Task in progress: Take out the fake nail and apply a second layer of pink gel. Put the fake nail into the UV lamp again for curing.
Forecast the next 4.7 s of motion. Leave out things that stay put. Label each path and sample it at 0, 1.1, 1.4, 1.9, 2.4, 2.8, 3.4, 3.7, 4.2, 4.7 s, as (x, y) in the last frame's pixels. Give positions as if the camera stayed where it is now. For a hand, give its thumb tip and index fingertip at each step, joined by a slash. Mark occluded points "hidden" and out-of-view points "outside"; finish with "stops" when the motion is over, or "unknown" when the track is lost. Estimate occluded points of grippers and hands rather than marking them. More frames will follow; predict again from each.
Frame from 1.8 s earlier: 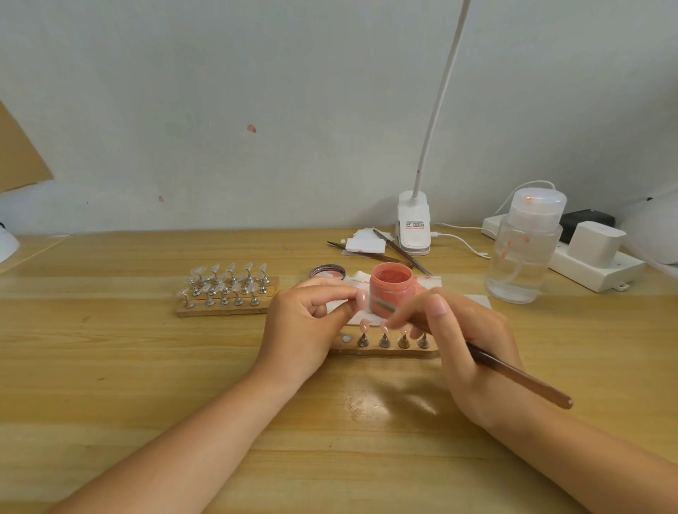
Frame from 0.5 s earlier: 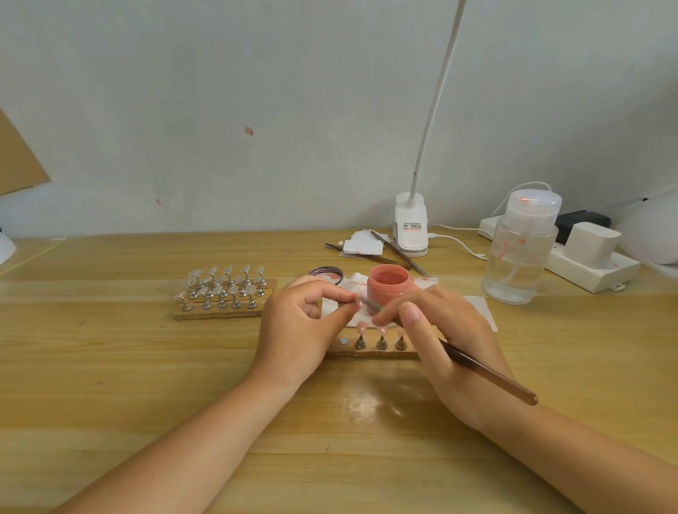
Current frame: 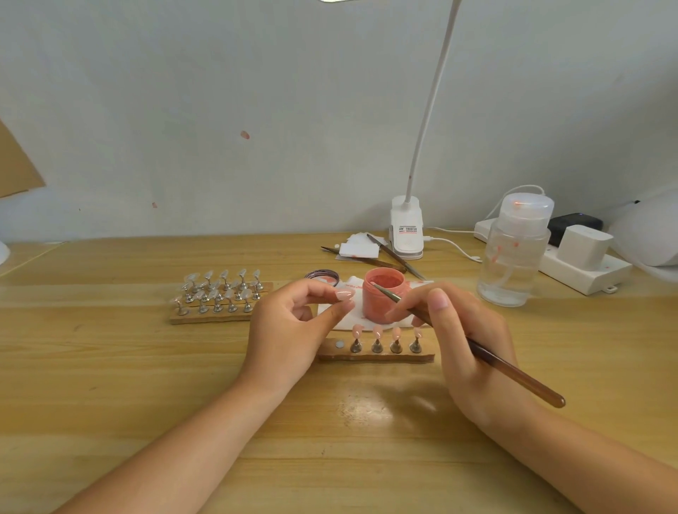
brown-handled nail brush: (469, 346) (485, 333) (468, 324) (444, 340) stops
wooden holder strip with pink nails: (376, 350) (376, 350) (376, 350) (377, 349) (383, 333) (483, 315) outside outside outside outside
pink fake nail on metal stand: (342, 297) (336, 336) (338, 337) (338, 337) (340, 320) (419, 309) outside outside outside outside
left hand: (353, 298)/(347, 297) (348, 343)/(346, 317) (359, 358)/(353, 306) (359, 356)/(354, 310) (360, 341)/(351, 294) (452, 335)/(432, 283) outside outside outside outside
right hand: (436, 287)/(395, 310) (451, 278)/(435, 274) (427, 303)/(439, 302) (441, 313)/(414, 293) (419, 348)/(416, 323) (526, 321)/(504, 304) outside outside outside outside

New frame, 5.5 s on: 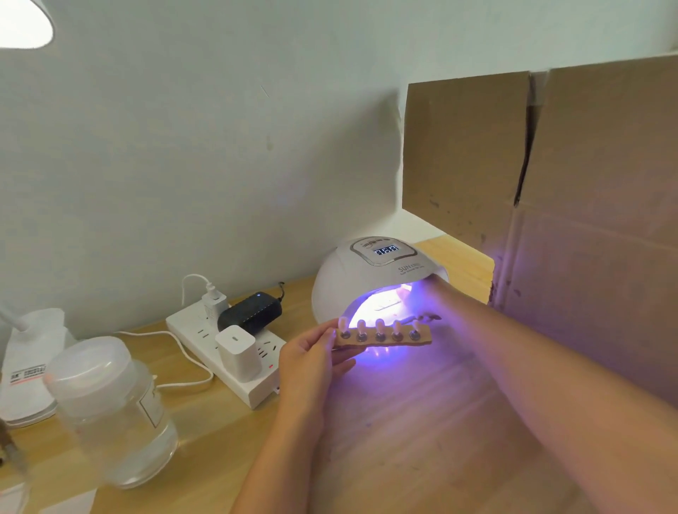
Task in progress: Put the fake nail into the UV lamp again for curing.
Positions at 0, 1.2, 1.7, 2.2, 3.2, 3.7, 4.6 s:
wooden holder strip with pink nails: (383, 337) (375, 332) (378, 333) (378, 334) (377, 329) (381, 330) (393, 303)
wooden holder strip with glossy pink nails: hidden hidden (393, 299) (475, 321) (481, 290) stops
left hand: (330, 331)/(351, 318) (324, 329)/(344, 317) (326, 330)/(344, 316) (329, 328)/(345, 317) (333, 327)/(342, 319) (336, 327)/(347, 319) (335, 322)/(328, 284)
right hand: (408, 295)/(404, 297) (391, 295)/(403, 304) (390, 302)/(402, 298) (473, 339)/(504, 351) (460, 324)/(461, 283) (421, 321)/(409, 327) (416, 302)/(411, 306)

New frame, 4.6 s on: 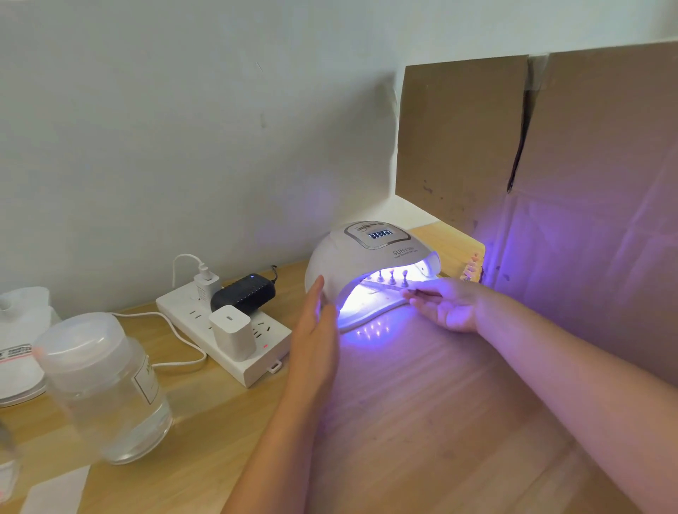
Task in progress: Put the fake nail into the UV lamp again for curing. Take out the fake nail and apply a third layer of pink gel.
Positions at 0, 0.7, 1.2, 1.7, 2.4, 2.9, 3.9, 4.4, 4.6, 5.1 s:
wooden holder strip with pink nails: (388, 287) (383, 275) (382, 274) (382, 274) (388, 276) (379, 282) (373, 289) stops
left hand: (331, 304)/(324, 267) (331, 304)/(322, 270) (331, 310)/(320, 272) (331, 313)/(319, 275) (333, 306)/(323, 276) (333, 306)/(323, 278) (330, 313)/(319, 278) (316, 320)/(327, 293) unknown
right hand: (410, 287)/(405, 290) (403, 287)/(396, 274) (389, 223)/(366, 211) (387, 219)/(364, 216) (398, 268)/(407, 265) (386, 282)/(395, 281) (467, 282)/(463, 271) (386, 270)/(372, 275) (325, 245)/(298, 288) unknown

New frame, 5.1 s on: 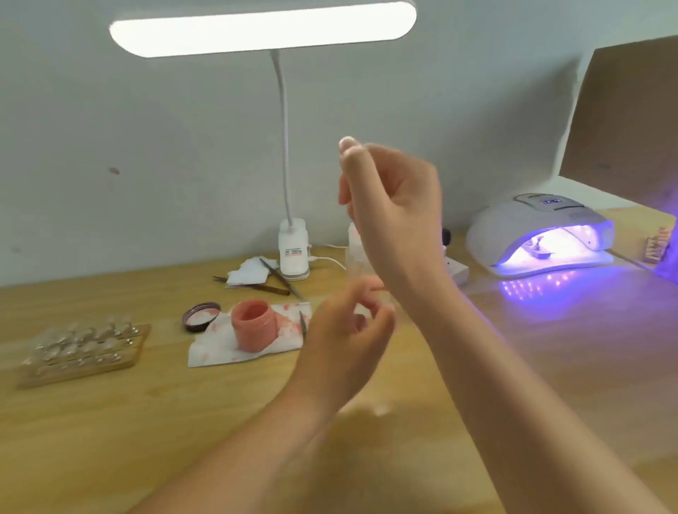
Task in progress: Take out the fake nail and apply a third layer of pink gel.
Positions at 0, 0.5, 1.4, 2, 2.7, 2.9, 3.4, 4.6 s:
brown-handled nail brush: (304, 329) (304, 329) (322, 349) (329, 244) (334, 266) (308, 253) (266, 269) (299, 283)
wooden holder strip with clear nails: (77, 372) (77, 372) (98, 371) (118, 379) (259, 373) (260, 373) (249, 378) (249, 378)
clear fake nail on metal stand: hidden hidden (50, 374) (129, 371) (228, 367) stops
left hand: (392, 303)/(403, 310) (44, 324)/(59, 289) (79, 385)/(41, 339) (100, 401)/(100, 377) (254, 385)/(245, 364) (254, 382)/(247, 361) (248, 380)/(239, 367) (239, 368)/(241, 360)
right hand: (348, 137)/(362, 202) (290, 311)/(309, 334) (293, 328)/(288, 324) (309, 248)/(298, 232) (300, 237)/(310, 268) (271, 235)/(291, 267) (223, 279)/(260, 293) (256, 264)/(253, 281)

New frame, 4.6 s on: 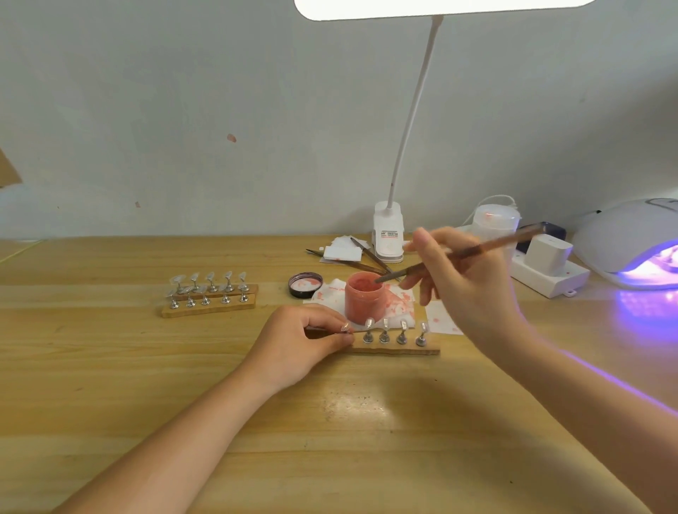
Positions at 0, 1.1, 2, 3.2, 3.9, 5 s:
brown-handled nail brush: (460, 254) (449, 363) (442, 358) (445, 356) (451, 356) (441, 353)
right hand: (418, 230)/(403, 248) (406, 313)/(380, 351) (402, 310)/(380, 343) stops

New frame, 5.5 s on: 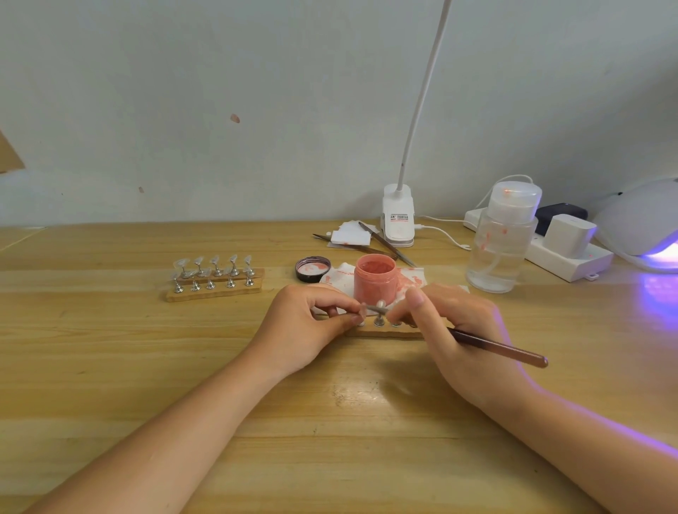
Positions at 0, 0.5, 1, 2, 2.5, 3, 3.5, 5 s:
brown-handled nail brush: (457, 335) (457, 336) (461, 332) (464, 336) (448, 337) (456, 344) (459, 343) (477, 318)
left hand: (365, 321)/(370, 314) (364, 320)/(369, 314) (366, 314)/(361, 310) (366, 316)/(360, 313) (364, 312)/(359, 310) (364, 311)/(358, 309) (363, 312)/(357, 308) (369, 315)/(372, 307)
right hand: (414, 290)/(389, 324) (414, 290)/(391, 326) (422, 284)/(394, 317) (420, 289)/(394, 324) (392, 304)/(381, 306) (404, 293)/(385, 327) (408, 291)/(385, 327) (436, 268)/(408, 298)

